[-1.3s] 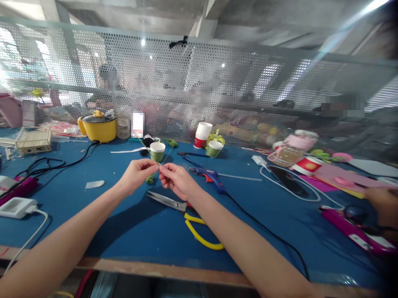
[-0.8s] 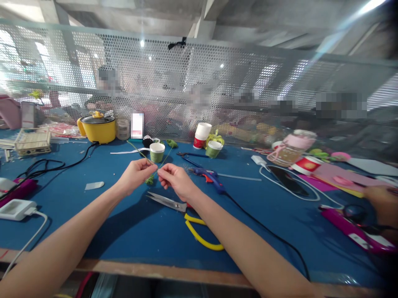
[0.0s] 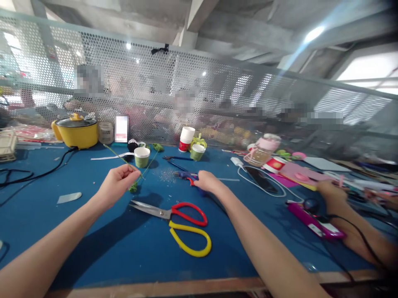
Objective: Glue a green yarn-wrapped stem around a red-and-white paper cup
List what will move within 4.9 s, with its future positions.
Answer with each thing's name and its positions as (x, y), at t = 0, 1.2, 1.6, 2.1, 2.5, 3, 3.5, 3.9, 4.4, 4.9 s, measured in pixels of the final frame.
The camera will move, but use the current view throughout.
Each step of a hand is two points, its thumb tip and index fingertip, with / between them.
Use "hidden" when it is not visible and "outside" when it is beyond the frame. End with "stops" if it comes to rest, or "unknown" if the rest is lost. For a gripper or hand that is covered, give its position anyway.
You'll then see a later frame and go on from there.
blue hot glue gun: (192, 178) (174, 167) (173, 172) (172, 172) (172, 172) (172, 173) (172, 172) (173, 168) (182, 162) (188, 172)
left hand: (142, 172)/(139, 177) (142, 159)/(140, 165) (143, 164)/(141, 170) (145, 166)/(142, 171) (143, 166)/(141, 171) (141, 165)/(140, 170) (141, 164)/(140, 169) (141, 164)/(140, 169) stops
right hand: (196, 185)/(196, 183) (168, 178)/(167, 183) (167, 183)/(169, 189) (167, 184)/(170, 191) (167, 184)/(170, 192) (167, 184)/(171, 191) (167, 184)/(172, 192) (168, 179)/(172, 191) (179, 170)/(178, 172) (188, 173)/(195, 185)

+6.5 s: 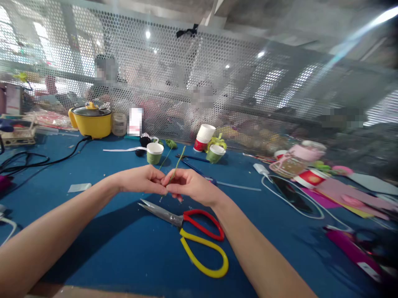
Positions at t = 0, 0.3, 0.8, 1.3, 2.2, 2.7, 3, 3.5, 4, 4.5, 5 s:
green yarn-wrapped stem: (175, 171) (177, 168) (188, 162) (194, 162) (203, 161) (194, 161) (196, 161) (194, 161) (195, 162) (194, 161) (197, 163)
left hand: (168, 193)/(159, 194) (167, 185)/(165, 189) (167, 177)/(162, 181) (173, 168)/(170, 174) (173, 173)/(171, 177) (171, 169)/(168, 172) (171, 172)/(168, 175) (173, 173)/(169, 177) (171, 175)/(169, 178) (173, 172)/(170, 176) (171, 177)/(169, 180)
right hand: (166, 187)/(165, 185) (169, 181)/(170, 183) (172, 171)/(175, 172) (180, 160)/(182, 163) (181, 159)/(185, 164) (180, 161)/(184, 166) stops

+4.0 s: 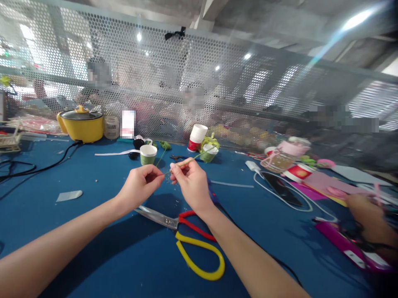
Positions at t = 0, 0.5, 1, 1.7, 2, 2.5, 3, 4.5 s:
green yarn-wrapped stem: (187, 163) (186, 162) (189, 164) (186, 162) (188, 162) (186, 162) (187, 164) (165, 183)
left hand: (164, 178)/(162, 181) (165, 175)/(163, 179) (164, 179)/(162, 182) (160, 178)/(161, 181) (164, 179)/(162, 183) (161, 175)/(160, 178) (165, 179)/(162, 182) (168, 199)/(176, 201)
right hand: (171, 163)/(176, 168) (173, 162)/(177, 169) (173, 163)/(178, 169) (172, 165)/(177, 170) (175, 162)/(178, 168) (172, 164)/(177, 170) (174, 162)/(179, 168) (161, 191)/(167, 188)

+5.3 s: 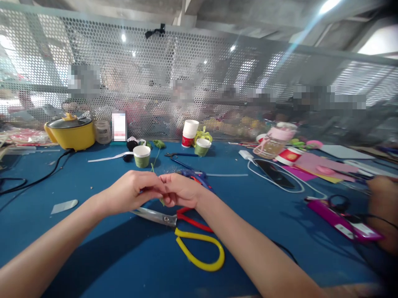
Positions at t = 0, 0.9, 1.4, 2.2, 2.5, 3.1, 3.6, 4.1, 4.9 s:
green yarn-wrapped stem: (157, 183) (168, 168) (162, 173) (151, 166) (152, 165) (149, 168) (140, 169) (127, 164) (115, 177)
small green yarn bundle: hidden hidden hidden hidden hidden hidden (144, 198) (147, 198) (163, 162)
left hand: (161, 193)/(167, 196) (162, 175)/(157, 170) (159, 180)/(161, 179) (152, 171)/(153, 171) (152, 172)/(156, 172) (150, 170)/(157, 173) (152, 166)/(155, 165) (144, 154)/(144, 154) (130, 160)/(129, 160)
right hand: (155, 192)/(158, 187) (162, 161)/(165, 170) (157, 166)/(164, 173) (152, 173)/(151, 168) (154, 171)/(154, 167) (156, 171)/(156, 170) (155, 171)/(154, 173) (154, 162)/(153, 162) (171, 151)/(167, 150)

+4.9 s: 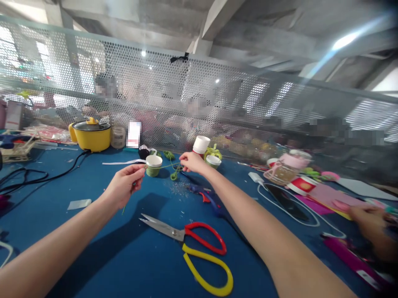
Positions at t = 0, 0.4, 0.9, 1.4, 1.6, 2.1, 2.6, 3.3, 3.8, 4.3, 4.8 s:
green yarn-wrapped stem: (132, 184) (132, 189) (121, 176) (132, 175) (131, 174) (132, 176) (132, 175) (134, 177) (133, 179) (128, 182) (131, 169)
red-and-yellow scissors: (183, 239) (183, 239) (183, 239) (183, 239) (183, 239) (183, 239) (183, 239) (183, 239) (183, 239) (185, 236) (168, 211)
small green yarn bundle: (175, 175) (163, 176) stops
green paper cup: (213, 162) (213, 162) (213, 162) (213, 162) (213, 162) (213, 162) (214, 161) (203, 162) stops
left hand: (149, 170)/(146, 169) (148, 174)/(145, 171) (131, 160)/(129, 156) (144, 170)/(142, 169) (144, 170)/(142, 169) (145, 171)/(143, 171) (145, 172)/(143, 171) (144, 172)/(143, 171) (145, 174)/(144, 172) (142, 170)/(141, 168) (140, 163)/(139, 161)
right hand: (182, 165)/(178, 163) (211, 182)/(206, 183) (171, 174)/(171, 172) (168, 167)/(168, 164) (168, 162)/(169, 159) unknown

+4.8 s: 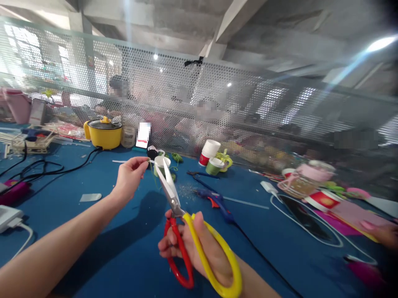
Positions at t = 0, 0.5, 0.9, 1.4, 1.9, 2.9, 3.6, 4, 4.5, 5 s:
green yarn-wrapped stem: (142, 167) (148, 173) (152, 174) (153, 174) (139, 166) (163, 189) (161, 192) (159, 188) (141, 166) (146, 170)
red-and-yellow scissors: (178, 212) (168, 207) (170, 206) (169, 206) (170, 212) (186, 185) (187, 184) (187, 184) (170, 215) (159, 203)
left hand: (151, 162)/(150, 160) (157, 171)/(157, 170) (160, 174)/(159, 172) (160, 175)/(162, 174) (148, 162)/(147, 160) (170, 189)/(168, 186) (170, 189)/(168, 187) (167, 185)/(165, 185) (147, 165)/(148, 165) (150, 170)/(154, 171)
right hand: (198, 209)/(167, 215) (173, 204)/(160, 208) (169, 211)/(162, 207) (170, 206)/(160, 208) (174, 209)/(160, 218) (171, 186)/(177, 180) (172, 187)/(178, 179) (172, 187)/(177, 180) (180, 207)/(158, 220) (161, 194)/(150, 207)

